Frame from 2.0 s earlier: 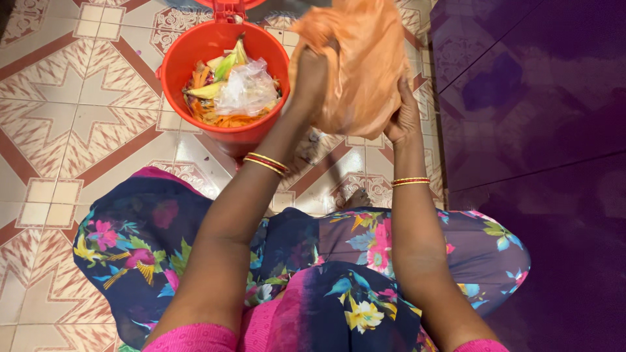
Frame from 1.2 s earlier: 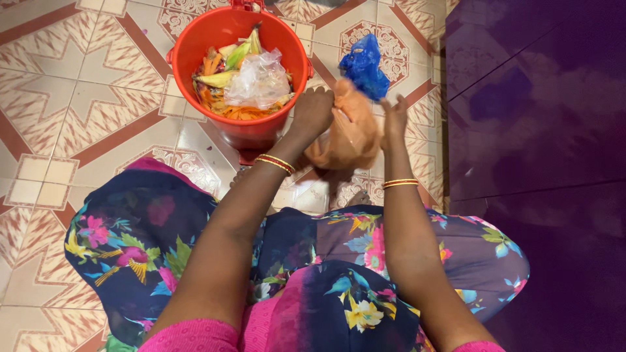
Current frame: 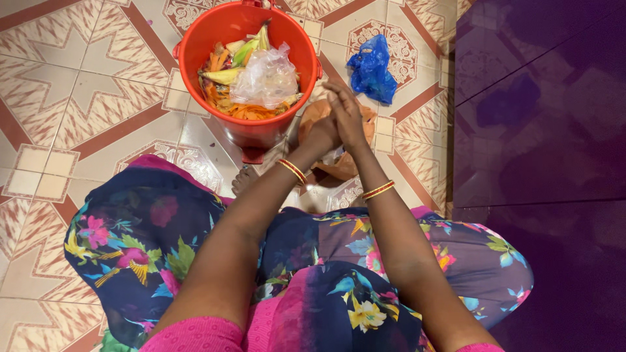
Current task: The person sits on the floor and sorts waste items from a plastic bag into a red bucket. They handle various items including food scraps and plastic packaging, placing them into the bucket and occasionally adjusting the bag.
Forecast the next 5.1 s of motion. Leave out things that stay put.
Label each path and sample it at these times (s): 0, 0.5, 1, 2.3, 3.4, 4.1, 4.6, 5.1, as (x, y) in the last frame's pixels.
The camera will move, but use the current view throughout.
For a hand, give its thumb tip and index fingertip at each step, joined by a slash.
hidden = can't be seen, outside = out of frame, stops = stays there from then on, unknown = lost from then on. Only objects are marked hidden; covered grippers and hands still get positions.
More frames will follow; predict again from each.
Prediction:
yellow-green corn husk: (223, 75) (223, 75) (223, 75) (223, 75) (247, 78) (236, 56) (214, 77) (214, 77)
crumpled clear plastic bag: (265, 77) (265, 77) (265, 77) (265, 77) (265, 77) (278, 64) (284, 64) (270, 79)
left hand: (343, 132)/(342, 125) (280, 57)/(273, 54) (258, 75)/(239, 67) (242, 40)/(233, 40) (232, 83)/(230, 88) (216, 59)/(216, 51) (267, 46)/(250, 39) (308, 36)/(291, 10)
right hand: (333, 95)/(326, 87) (387, 75)/(353, 68) (375, 73)/(346, 68) (357, 83)/(351, 79) (298, 112)/(295, 98) (362, 128)/(375, 104) (352, 121)/(364, 97) (353, 104)/(363, 90)

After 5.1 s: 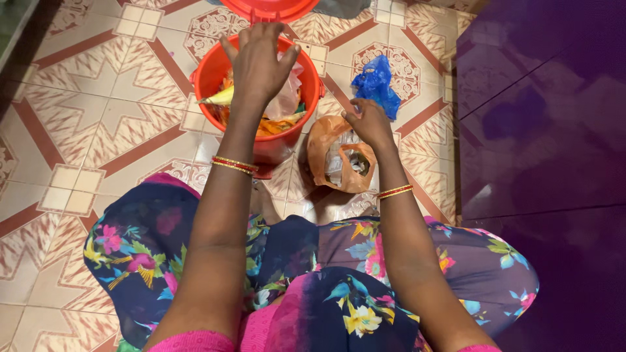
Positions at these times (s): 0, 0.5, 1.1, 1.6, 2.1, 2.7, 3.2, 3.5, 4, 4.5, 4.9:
orange plastic bag: (341, 154) (341, 154) (341, 154) (341, 154) (334, 148) (336, 164) (331, 171) (330, 166) (324, 153) stops
left hand: (294, 54)/(277, 32) (334, 84)/(327, 70) (293, 147)/(300, 128) (313, 134)/(307, 126) (324, 222)/(329, 206) outside (251, 344)/(245, 344) (238, 305)/(242, 304) (357, 43)/(363, 30) (337, 68)/(335, 73) (368, 136)/(376, 136)
right hand: (344, 114)/(354, 101) (334, 111)/(338, 98) (317, 112)/(311, 104) (345, 117)/(346, 104) (331, 156)/(335, 139) (324, 160)/(328, 147) (324, 164)/(329, 149) (327, 146)/(329, 134) (428, 76)/(383, 77) (365, 94)/(364, 89) (438, 77)/(422, 74)

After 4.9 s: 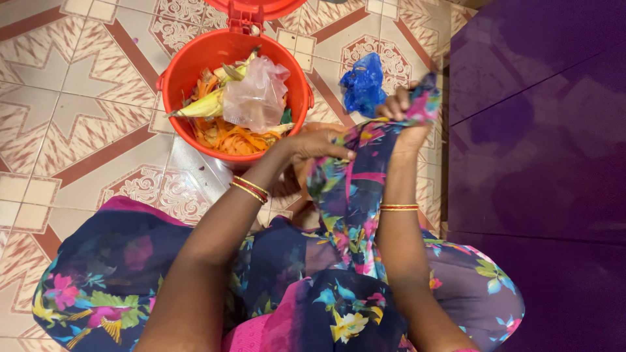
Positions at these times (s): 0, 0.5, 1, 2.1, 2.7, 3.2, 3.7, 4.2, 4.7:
orange plastic bag: (315, 161) (315, 161) (315, 161) (315, 161) (315, 161) (334, 155) (334, 152) (334, 161) (321, 163)
left hand: (354, 151)/(363, 149) (359, 108)/(365, 114) (328, 40)/(330, 56) outside (334, 129)/(326, 113) (322, 128)/(324, 114) (314, 129)/(315, 122) (317, 134)/(324, 127) (312, 147)/(313, 145)
right hand: (428, 93)/(413, 88) (358, 145)/(353, 142) (424, 148)/(423, 139) (287, 251)/(290, 241) (269, 335)/(270, 295) (317, 234)/(303, 220) (287, 227)/(294, 222) (273, 223)/(262, 200) (347, 173)/(334, 169)

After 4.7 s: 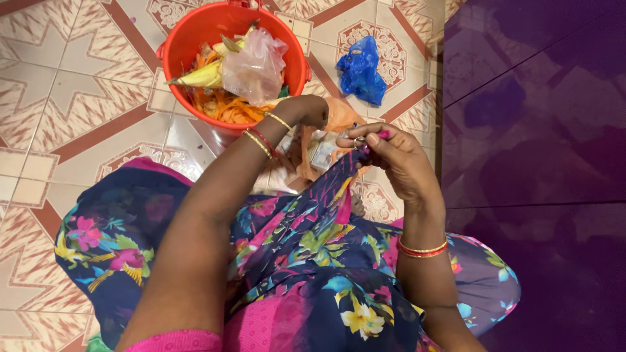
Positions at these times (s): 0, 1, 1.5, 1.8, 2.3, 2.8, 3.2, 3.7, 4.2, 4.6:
orange plastic bag: (331, 139) (371, 138) stops
left hand: (320, 126)/(320, 125) (374, 139)/(376, 125) (374, 121)/(373, 105) (374, 126)/(374, 113) (385, 129)/(383, 120) (379, 108)/(378, 98) (387, 115)/(381, 104) (373, 115)/(369, 109) (376, 103)/(371, 90) (368, 107)/(364, 98)
right hand: (368, 138)/(354, 134) (385, 121)/(380, 127) (388, 117)/(391, 109) (383, 126)/(384, 120) (391, 124)/(393, 124) (398, 113)/(396, 111) (394, 114)/(389, 112) (388, 110)/(383, 110) (387, 109)/(375, 108) (379, 106)/(374, 105)

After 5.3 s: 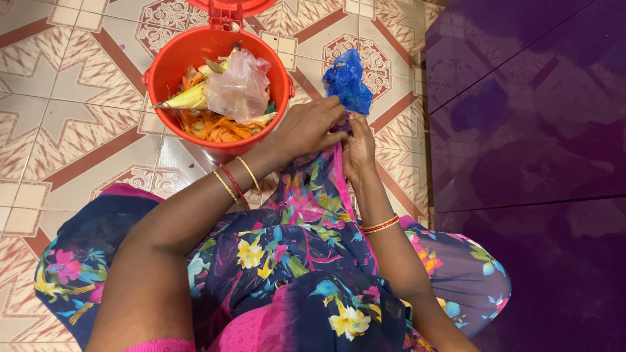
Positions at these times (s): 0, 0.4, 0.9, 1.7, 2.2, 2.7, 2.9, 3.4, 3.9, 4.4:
orange plastic bag: (315, 161) (315, 161) (315, 161) (315, 161) (315, 161) (315, 161) (315, 161) (329, 154) (317, 145) (314, 141)
small white folded paper: hidden hidden hidden (344, 116) (338, 109) (489, 80) (596, 67) hidden hidden hidden
left hand: (344, 135)/(336, 120) (342, 105)/(334, 98) (349, 132)/(342, 121) (337, 110)/(332, 106) (322, 84)/(315, 83) (391, 204)/(383, 204) (416, 321)/(427, 322) (334, 137)/(323, 111) (330, 99)/(335, 103) (349, 122)/(352, 127)
right hand: (351, 118)/(348, 116) (360, 117)/(355, 118) (370, 111)/(355, 111) (350, 117)/(355, 126) (353, 116)/(348, 111) (500, 84)/(499, 81) (621, 65)/(605, 66) (347, 141)/(344, 150) (341, 145)/(346, 146) (339, 139)/(340, 145)

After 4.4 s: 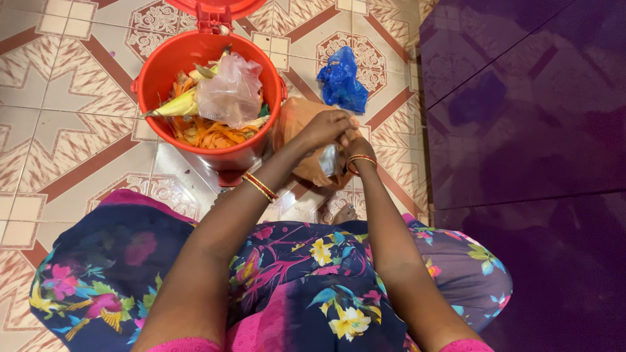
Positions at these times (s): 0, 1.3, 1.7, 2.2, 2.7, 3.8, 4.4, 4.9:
orange plastic bag: (315, 145) (320, 141) (322, 139) (318, 139) (314, 141) (321, 142) (318, 160) (317, 157)
left hand: (350, 122)/(354, 127) (328, 119)/(326, 117) (337, 134)/(326, 120) (325, 128)/(329, 115) (329, 131)/(324, 119) (300, 141)/(291, 132) (338, 135)/(334, 131) (311, 74)/(317, 57)
right hand: (341, 138)/(343, 144) (361, 111)/(361, 119) (345, 125)/(342, 124) (351, 121)/(346, 124) (344, 118)/(338, 120) (347, 122)/(349, 133) (336, 137)/(337, 144) (335, 138)/(335, 145)

